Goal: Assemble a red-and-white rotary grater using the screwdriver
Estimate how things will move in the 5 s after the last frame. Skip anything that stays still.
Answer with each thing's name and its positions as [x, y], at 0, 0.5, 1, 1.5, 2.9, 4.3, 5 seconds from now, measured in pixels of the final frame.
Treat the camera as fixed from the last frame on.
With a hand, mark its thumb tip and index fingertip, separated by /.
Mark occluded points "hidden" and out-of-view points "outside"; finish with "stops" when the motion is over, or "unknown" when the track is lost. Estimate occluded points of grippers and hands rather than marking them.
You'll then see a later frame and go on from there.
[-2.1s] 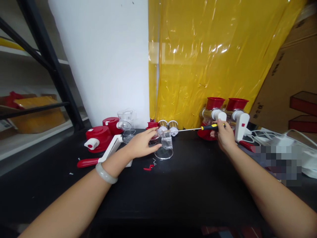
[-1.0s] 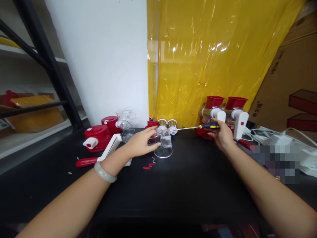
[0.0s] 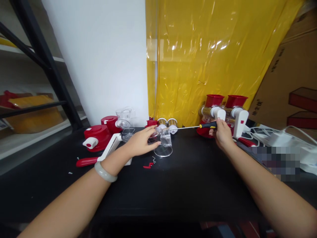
right hand: [217, 117]/[213, 121] [215, 118]/[212, 120] [217, 121]/[212, 119] [216, 118]/[212, 121] [220, 115]/[215, 121] [226, 119]/[215, 119] [225, 119]/[215, 119]

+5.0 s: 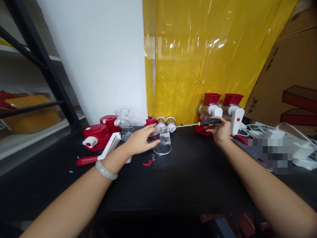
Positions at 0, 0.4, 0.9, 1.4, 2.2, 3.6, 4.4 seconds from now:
right hand: [222, 117]/[212, 118] [216, 119]/[211, 117] [220, 118]/[212, 117] [219, 115]/[213, 118] [217, 114]/[213, 120] [218, 117]/[212, 118] [215, 118]/[212, 119]

